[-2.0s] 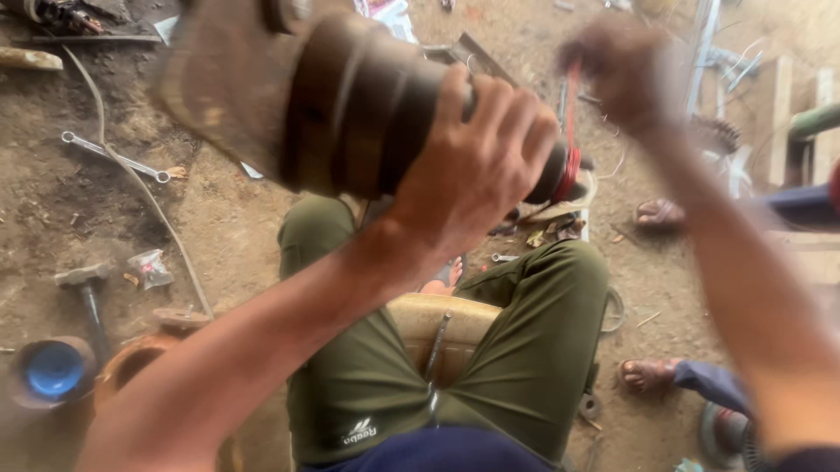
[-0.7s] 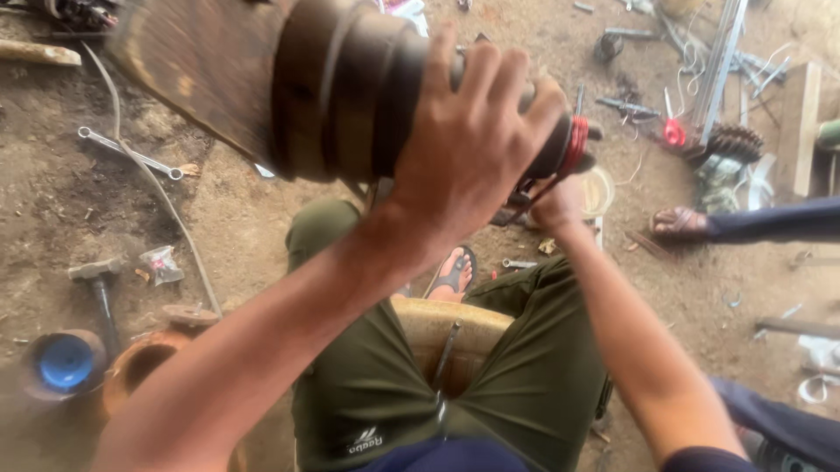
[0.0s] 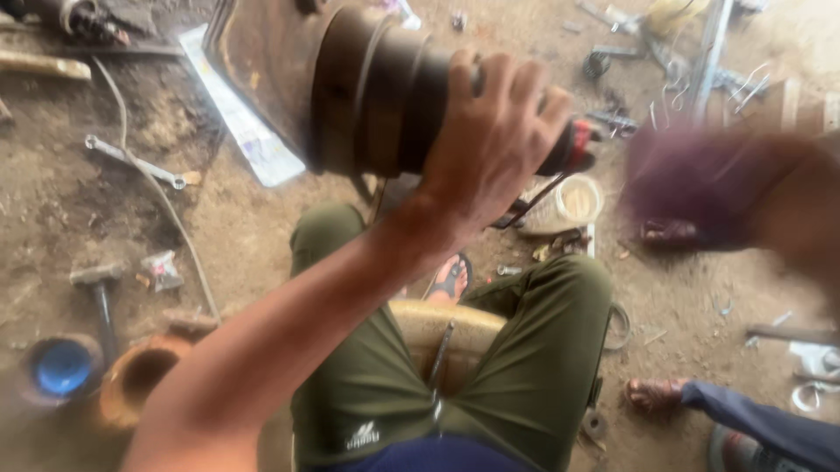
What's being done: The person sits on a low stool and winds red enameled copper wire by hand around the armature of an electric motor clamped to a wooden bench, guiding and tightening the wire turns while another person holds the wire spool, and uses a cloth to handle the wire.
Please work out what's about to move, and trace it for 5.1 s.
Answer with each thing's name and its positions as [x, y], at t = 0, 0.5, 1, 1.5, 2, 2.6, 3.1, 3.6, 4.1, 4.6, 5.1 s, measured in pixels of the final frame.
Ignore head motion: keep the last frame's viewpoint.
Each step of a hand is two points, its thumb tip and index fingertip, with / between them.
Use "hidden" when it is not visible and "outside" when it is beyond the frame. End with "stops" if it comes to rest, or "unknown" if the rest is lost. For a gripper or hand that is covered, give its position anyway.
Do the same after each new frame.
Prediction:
small purple cloth: [682, 184] [516, 229] [624, 215] [572, 173] [537, 143] [512, 175] [523, 187] [672, 186] [690, 278] outside [595, 272]
red enameled copper wire: [577, 147] [569, 162] [565, 134] [563, 133] [511, 147] [473, 165] [492, 177] [548, 224] [558, 224] [569, 225] [579, 225]
left hand: [529, 124]/[533, 91] [526, 129]/[530, 99] [518, 106]/[527, 76] [530, 108]/[535, 64] [494, 108]/[557, 77] [539, 243]/[547, 185] [575, 243]/[559, 195] [580, 265]/[539, 210] [592, 260]/[586, 211] [606, 209]/[582, 166] [598, 246]/[566, 183]
right hand: [638, 191]/[624, 188] [521, 221]/[511, 216] [609, 224]/[600, 229] [544, 128]/[540, 105] [539, 147]/[515, 131] [513, 173]/[497, 155] [528, 189]/[516, 172] [683, 187]/[670, 172] [727, 260]/[718, 252] outside [568, 258]/[572, 244]

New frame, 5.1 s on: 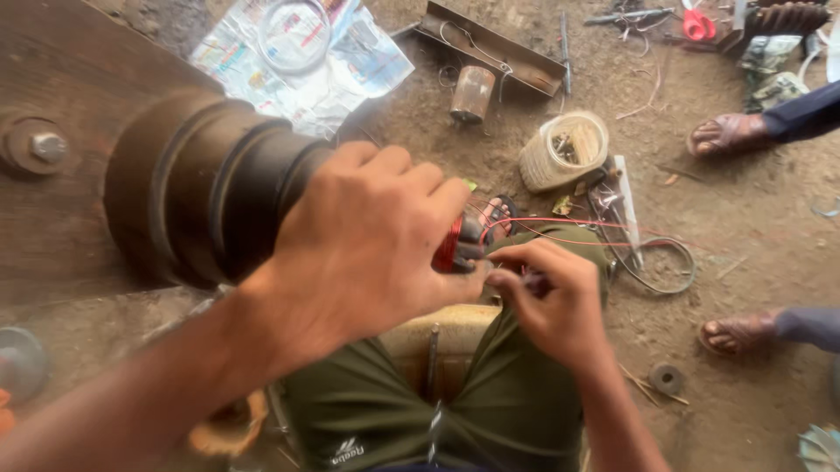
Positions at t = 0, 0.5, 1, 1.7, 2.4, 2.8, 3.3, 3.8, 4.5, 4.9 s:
small purple cloth: [534, 279] [521, 256] [560, 219] [776, 245] [590, 235] [537, 266] [542, 302] [532, 302] [516, 325] [522, 340]
red enameled copper wire: [505, 226] [502, 221] [503, 228] [599, 199] [523, 234] [476, 236] [512, 244] [512, 245] [512, 248] [525, 249]
left hand: [481, 280]/[421, 214] [472, 283]/[418, 229] [480, 285]/[416, 228] [477, 269]/[427, 226] [486, 285]/[433, 225] [493, 285]/[434, 224] [493, 295]/[433, 225] [491, 285]/[438, 221] [488, 279]/[429, 225] [500, 286]/[440, 216]
right hand: [500, 269]/[500, 252] [488, 229]/[493, 233] [523, 217]/[511, 207] [730, 203]/[731, 206] [546, 220]/[541, 212] [509, 251]/[486, 239] [510, 279]/[524, 252] [514, 268]/[506, 256] [518, 270]/[497, 254] [550, 274]/[517, 290]

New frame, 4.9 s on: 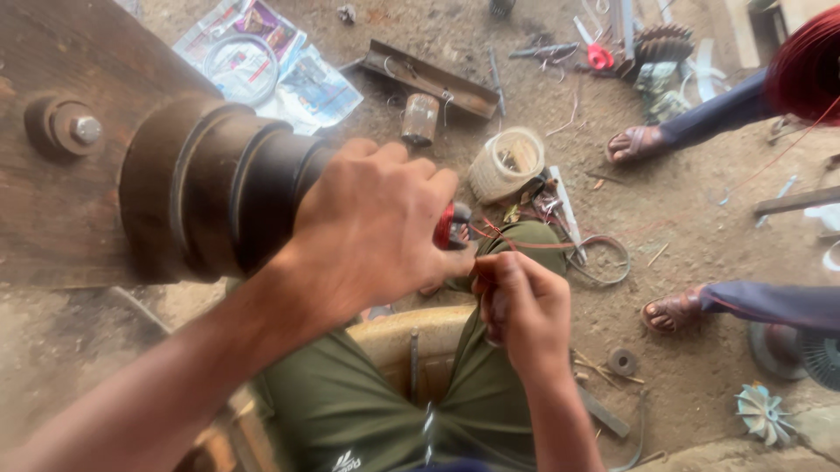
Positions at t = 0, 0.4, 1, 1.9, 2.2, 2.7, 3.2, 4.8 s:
small purple cloth: [493, 319] [525, 318] [652, 288] [543, 324] [515, 342] [523, 319] [607, 288] hidden
red enameled copper wire: [486, 236] [507, 242] [507, 270] [471, 233] [466, 247] [466, 234] [487, 246] [499, 265]
left hand: [470, 265]/[409, 209] [454, 266]/[399, 223] [447, 243]/[400, 213] [446, 246]/[400, 195] [448, 256]/[398, 201] [446, 248]/[400, 202] [445, 253]/[399, 204] [456, 269]/[409, 213]
right hand: [510, 254]/[483, 275] [557, 258]/[510, 270] [599, 258]/[645, 221] [547, 252]/[546, 299] [506, 292]/[505, 318] [472, 296]/[499, 266] [638, 228]/[615, 248] [600, 304]/[646, 274]

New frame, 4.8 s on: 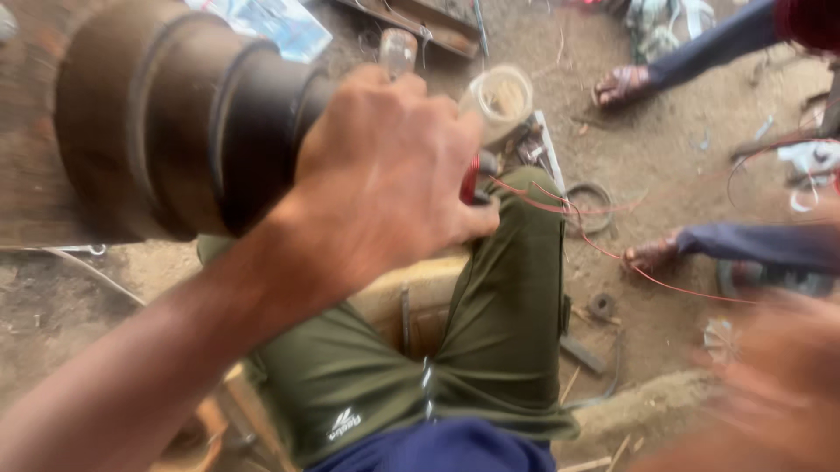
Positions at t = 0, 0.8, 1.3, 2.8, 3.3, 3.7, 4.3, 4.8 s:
small purple cloth: hidden [561, 220] [584, 218] [543, 116] [540, 120] [522, 133] [482, 151] [491, 166]
red enameled copper wire: [564, 216] [506, 181] [509, 182] [460, 166] stops
left hand: [492, 224]/[432, 158] [485, 213]/[440, 150] [481, 204]/[426, 154] [484, 210]/[429, 154] [486, 214]/[424, 154] [484, 216]/[421, 160] [483, 208]/[423, 155] [487, 206]/[423, 153]
right hand: [661, 259]/[723, 222] [530, 187]/[537, 195] [554, 185]/[560, 167] [568, 84]/[548, 76] [547, 137]/[575, 63] [565, 130]/[566, 109] [493, 151]/[497, 142] [534, 132]/[506, 155]

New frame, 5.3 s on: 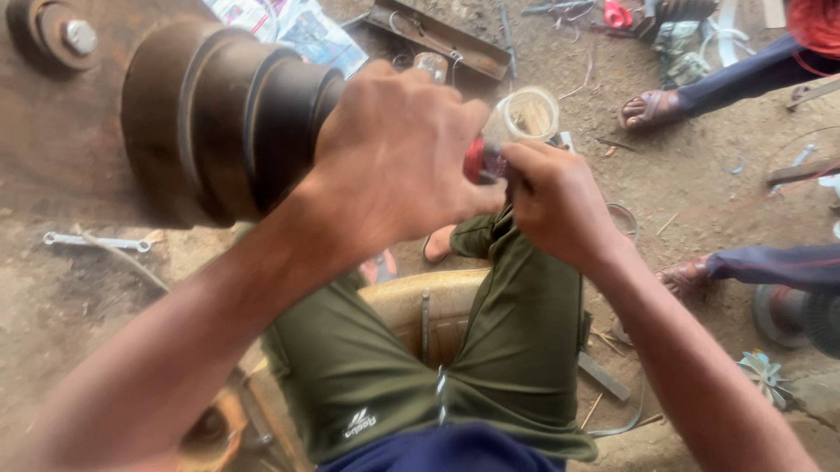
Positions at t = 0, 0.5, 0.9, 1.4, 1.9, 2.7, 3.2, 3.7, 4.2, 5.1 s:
small purple cloth: [495, 160] [468, 135] [450, 119] [431, 102] [453, 173] [448, 211] [486, 261] [493, 69] [471, 151] [451, 225]
red enameled copper wire: [474, 160] [465, 167] [459, 160] [449, 159] [421, 220] [420, 157] [434, 111] [342, 77] [480, 151] [449, 87]
left hand: [496, 193]/[439, 153] [491, 205]/[445, 149] [485, 197]/[449, 128] [461, 188]/[441, 128] [440, 196]/[421, 124] [447, 165]/[428, 118] [472, 172]/[424, 75] [371, 135]/[371, 35] [367, 124]/[360, 69] [363, 128]/[370, 81]
right hand: [512, 177]/[488, 157] [454, 147]/[461, 119] [452, 133]/[460, 104] [450, 134]/[455, 111] [447, 178]/[454, 163] [449, 217]/[451, 179] [504, 272]/[478, 265] [493, 70]/[470, 82] [460, 142]/[454, 129] [463, 225]/[455, 221]

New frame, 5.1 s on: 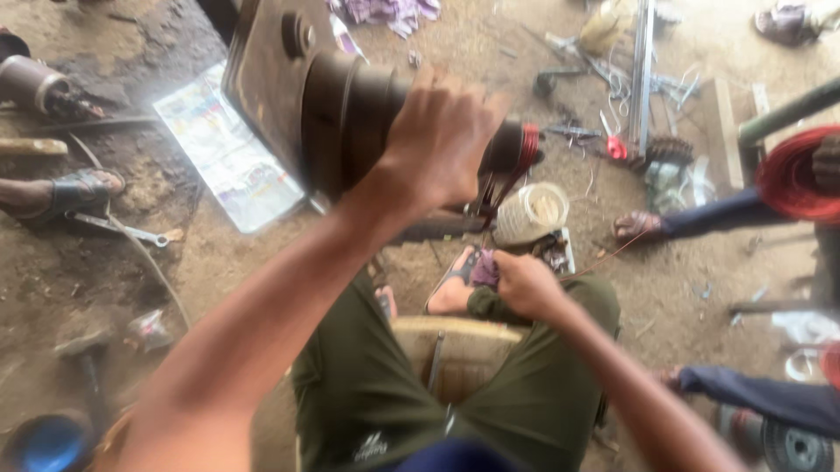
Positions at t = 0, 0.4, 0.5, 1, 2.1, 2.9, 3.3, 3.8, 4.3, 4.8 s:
small purple cloth: [484, 269] [606, 114] [573, 96] [485, 260] [476, 265] [546, 119] [493, 253] [480, 251] [599, 279] hidden
red enameled copper wire: [526, 149] [542, 172] [542, 175] [526, 179] [526, 182] [550, 190] [543, 166] [515, 160] [535, 160] [530, 195]
left hand: [458, 163]/[472, 131] [470, 180]/[493, 146] [467, 179]/[492, 142] [465, 173]/[494, 134] [457, 166]/[486, 133] [472, 174]/[501, 143] unknown
right hand: [496, 270]/[488, 266] [592, 123]/[587, 132] [569, 105]/[573, 113] [489, 260]/[487, 257] [486, 271]/[479, 267] [553, 126]/[542, 130] [500, 252]/[494, 248] [481, 257]/[478, 247] [599, 261]/[597, 285] [512, 190]/[504, 172]

